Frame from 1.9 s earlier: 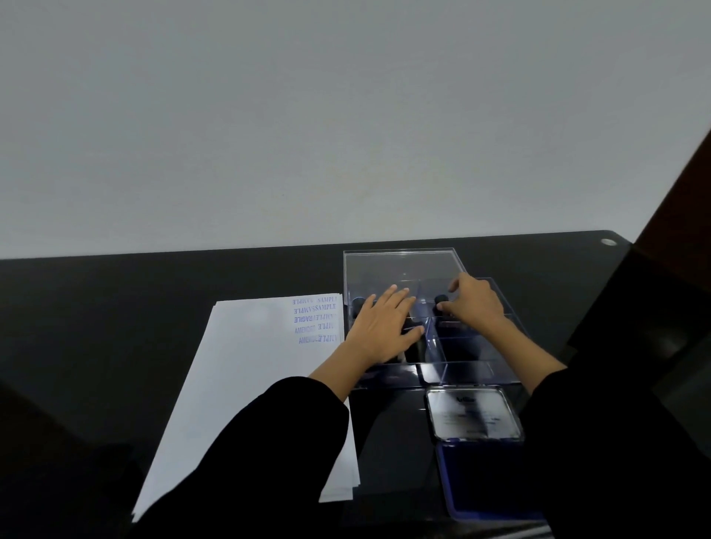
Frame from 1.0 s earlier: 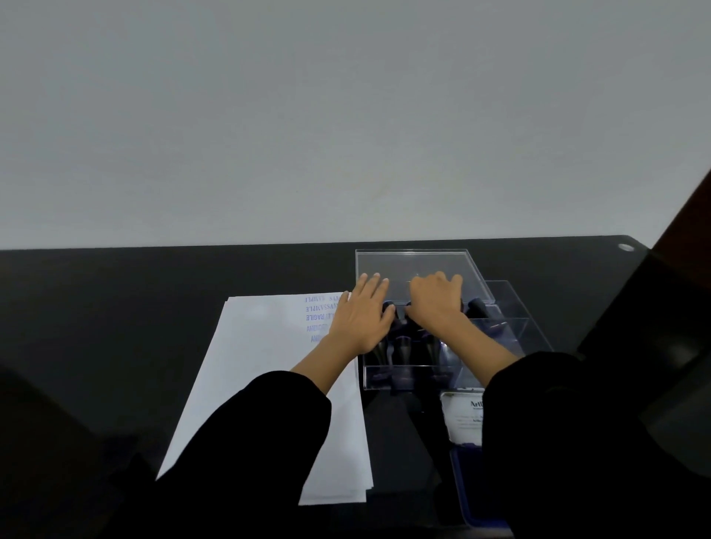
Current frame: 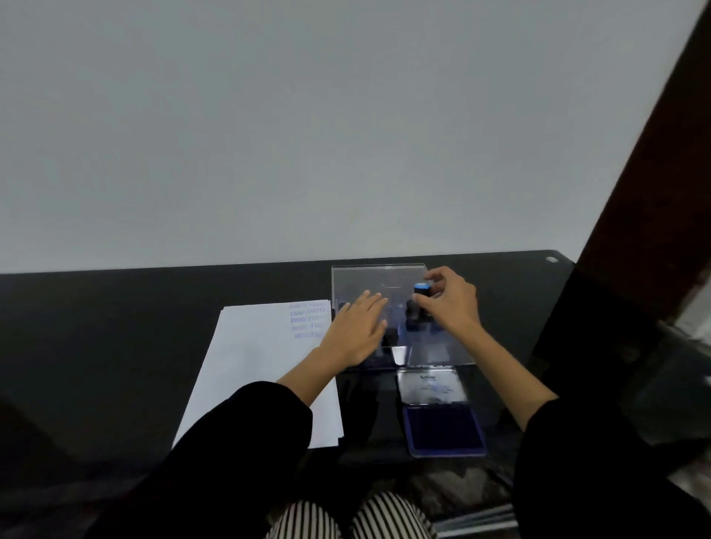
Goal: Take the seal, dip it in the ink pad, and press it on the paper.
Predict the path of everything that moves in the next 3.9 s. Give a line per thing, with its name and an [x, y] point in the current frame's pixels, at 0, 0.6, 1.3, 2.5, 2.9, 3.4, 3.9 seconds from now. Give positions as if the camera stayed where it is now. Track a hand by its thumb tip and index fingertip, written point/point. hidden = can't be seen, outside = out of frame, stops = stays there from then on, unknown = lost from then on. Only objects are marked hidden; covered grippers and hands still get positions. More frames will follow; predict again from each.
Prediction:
black stamp with blue top: [421, 302] [441, 401] [433, 422] [431, 422] [431, 422] [430, 419] [430, 415]
left hand: [384, 318]/[384, 294] [429, 448]/[403, 384] [427, 452]/[400, 391] [428, 453]/[399, 390] [428, 453]/[400, 390] [428, 454]/[400, 391] [438, 468]/[400, 391]
right hand: [414, 295]/[424, 277] [432, 401]/[436, 378] [424, 410]/[427, 408] [425, 411]/[430, 413] [425, 411]/[430, 415] [424, 410]/[430, 410] [421, 407]/[427, 404]

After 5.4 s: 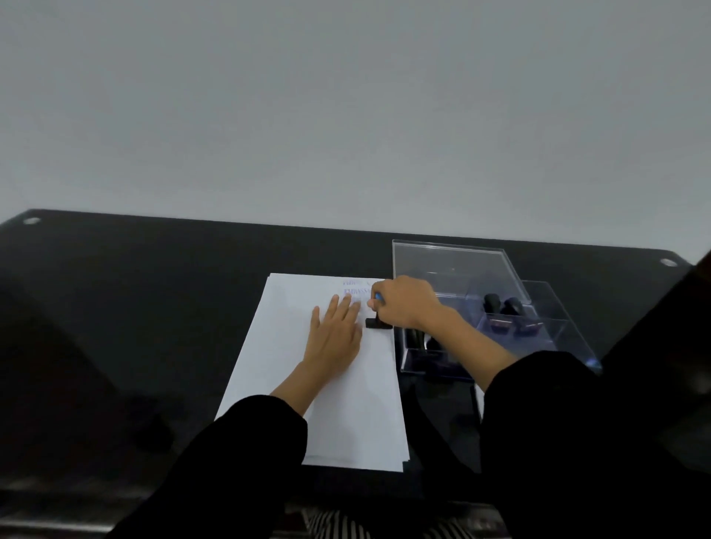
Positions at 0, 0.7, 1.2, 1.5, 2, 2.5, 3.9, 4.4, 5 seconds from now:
black stamp with blue top: [379, 312] [375, 320] [377, 319] [377, 319] [376, 309] [469, 291] [533, 468] [531, 489] [526, 482]
left hand: [357, 319]/[355, 295] [357, 320]/[354, 295] [357, 319]/[355, 295] [358, 319]/[356, 294] [347, 316]/[352, 299] [405, 304]/[418, 291] [525, 509]/[485, 406] stops
right hand: [368, 294]/[372, 292] [366, 306]/[375, 298] [365, 298]/[374, 290] [366, 301]/[373, 293] [373, 294]/[377, 293] [461, 277]/[459, 282] [521, 442]/[522, 425] [528, 462]/[526, 460] [526, 442]/[524, 442]

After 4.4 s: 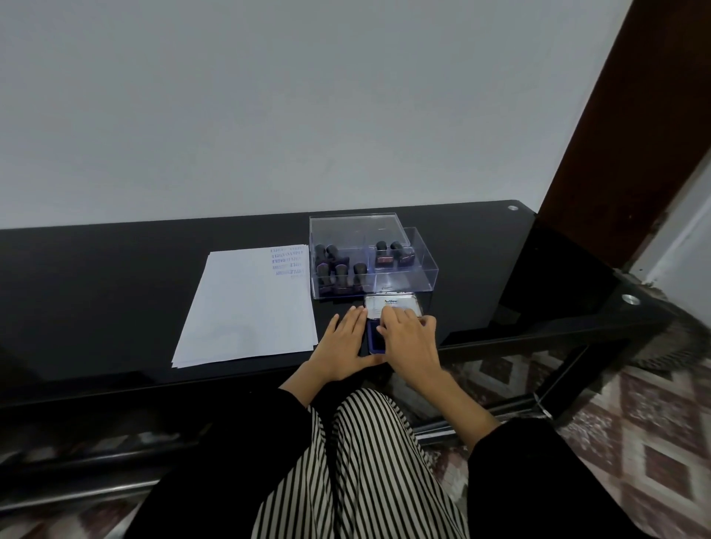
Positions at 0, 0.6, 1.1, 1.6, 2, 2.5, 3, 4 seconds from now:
black stamp with blue top: [386, 337] [384, 335] [383, 333] [383, 333] [382, 322] [316, 237] [294, 269] [293, 276]
left hand: [386, 352]/[365, 306] [387, 354]/[365, 305] [387, 354]/[366, 306] [387, 353]/[364, 306] [387, 355]/[366, 303] [277, 265]/[281, 249] [274, 276]/[276, 261] [277, 282]/[275, 265]
right hand: [381, 321]/[383, 323] [380, 311]/[382, 314] [382, 312]/[381, 311] [380, 312]/[383, 316] [378, 305]/[381, 307] [309, 228]/[314, 236] [284, 257]/[294, 263] [286, 266]/[296, 265]

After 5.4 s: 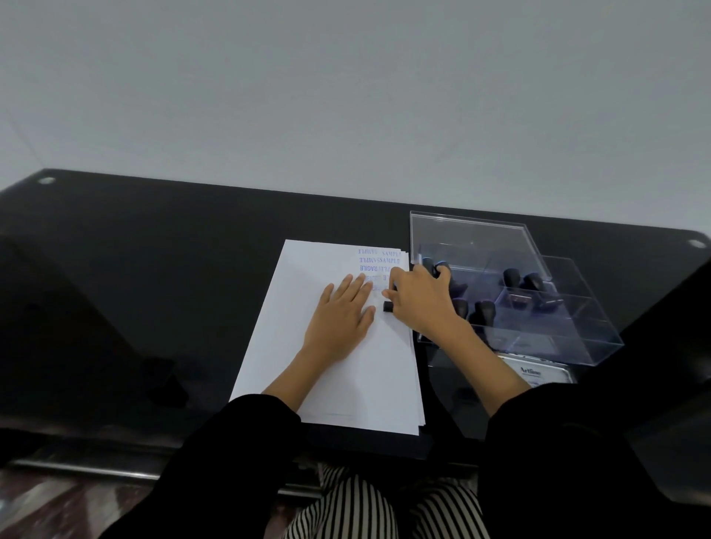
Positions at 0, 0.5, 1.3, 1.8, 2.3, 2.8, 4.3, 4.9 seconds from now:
black stamp with blue top: [392, 301] [394, 276] [487, 266] [477, 280] hidden hidden [474, 285] [474, 285]
black stamp with blue top: hidden hidden hidden hidden [454, 272] [471, 252] [542, 425] [531, 431]
left hand: [372, 303]/[369, 275] [373, 303]/[369, 274] [456, 265]/[451, 238] [468, 279]/[457, 246] [462, 282]/[454, 238] [496, 322]/[486, 274] [536, 516]/[490, 378] [507, 478]/[487, 378]
right hand: [387, 286]/[393, 282] [401, 262]/[403, 266] [477, 247]/[494, 237] [466, 264]/[478, 257] [438, 265]/[455, 266] [468, 240]/[476, 232] [544, 404]/[541, 407] [507, 464]/[527, 455]

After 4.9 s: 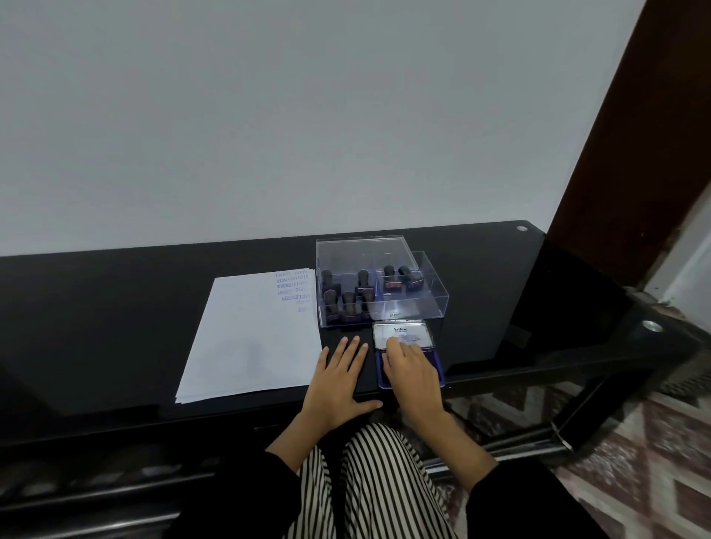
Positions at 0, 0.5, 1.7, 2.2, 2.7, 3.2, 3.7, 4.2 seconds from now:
black stamp with blue top: [394, 362] [393, 359] [393, 363] [393, 347] [374, 315] [302, 279] [300, 301] [301, 306]
left hand: [385, 398]/[365, 337] [383, 397]/[365, 338] [383, 401]/[365, 337] [386, 399]/[365, 338] [331, 326]/[332, 312] [270, 292]/[272, 276] [282, 310]/[280, 291] [282, 310]/[281, 291]
right hand: [385, 390]/[389, 375] [392, 377]/[392, 363] [390, 385]/[393, 375] [393, 334]/[396, 336] [369, 308]/[380, 312] [300, 267]/[309, 273] [294, 289]/[302, 293] [296, 289]/[305, 293]

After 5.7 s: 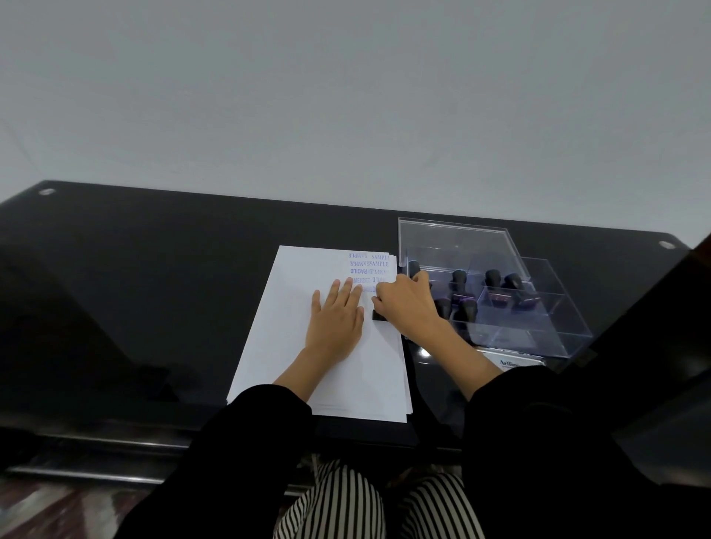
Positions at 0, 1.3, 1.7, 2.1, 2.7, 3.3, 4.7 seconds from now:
black stamp with blue top: [382, 309] [417, 263] [455, 251] [456, 268] [537, 352] [565, 425] [552, 431]
left hand: [358, 304]/[357, 280] [360, 288]/[367, 276] [404, 264]/[411, 247] [424, 275]/[420, 251] [516, 393]/[501, 333] [519, 457]/[481, 375] [516, 450]/[481, 375]
right hand: [381, 286]/[390, 300] [408, 256]/[413, 259] [441, 245]/[458, 248] [442, 261]/[459, 264] [524, 343]/[533, 343] [553, 408]/[558, 403] [544, 415]/[550, 403]

